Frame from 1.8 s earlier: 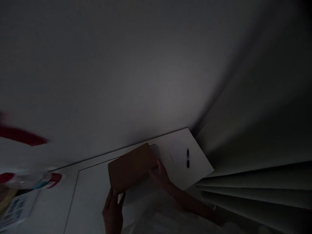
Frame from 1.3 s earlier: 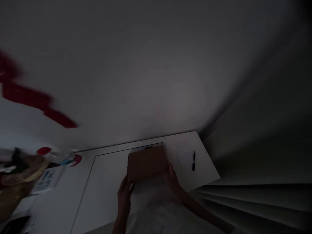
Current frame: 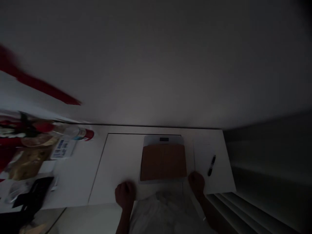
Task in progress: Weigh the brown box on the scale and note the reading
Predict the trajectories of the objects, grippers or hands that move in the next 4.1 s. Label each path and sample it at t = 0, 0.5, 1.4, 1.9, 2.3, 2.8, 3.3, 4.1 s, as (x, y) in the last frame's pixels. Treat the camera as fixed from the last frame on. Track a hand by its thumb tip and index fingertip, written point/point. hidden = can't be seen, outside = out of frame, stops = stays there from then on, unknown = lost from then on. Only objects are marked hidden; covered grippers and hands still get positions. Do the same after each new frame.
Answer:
left hand: (128, 182)/(128, 187) (127, 184)/(127, 190) (127, 183)/(127, 189) (127, 183)/(127, 189) (127, 183)/(127, 189) (127, 181)/(128, 187) (128, 180)/(130, 183) (142, 172)/(142, 159)
right hand: (191, 174)/(191, 178) (191, 176)/(192, 181) (192, 176)/(191, 180) (191, 175)/(191, 180) (191, 175)/(191, 180) (190, 173)/(191, 177) (190, 172)/(190, 175) (182, 164)/(182, 150)

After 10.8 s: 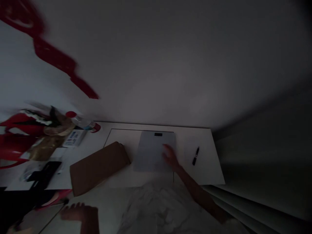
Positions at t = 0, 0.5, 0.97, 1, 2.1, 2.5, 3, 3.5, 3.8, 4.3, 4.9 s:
brown cardboard box: (99, 168) (109, 160) (119, 152) (127, 150) (155, 151) stops

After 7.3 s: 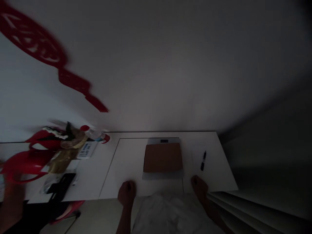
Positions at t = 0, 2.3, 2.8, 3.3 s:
brown cardboard box: (163, 158) (107, 175) (114, 169) (114, 169)
right hand: (193, 177)/(193, 182) (118, 172)/(124, 147) (177, 155)/(175, 152) (204, 161)/(201, 159)

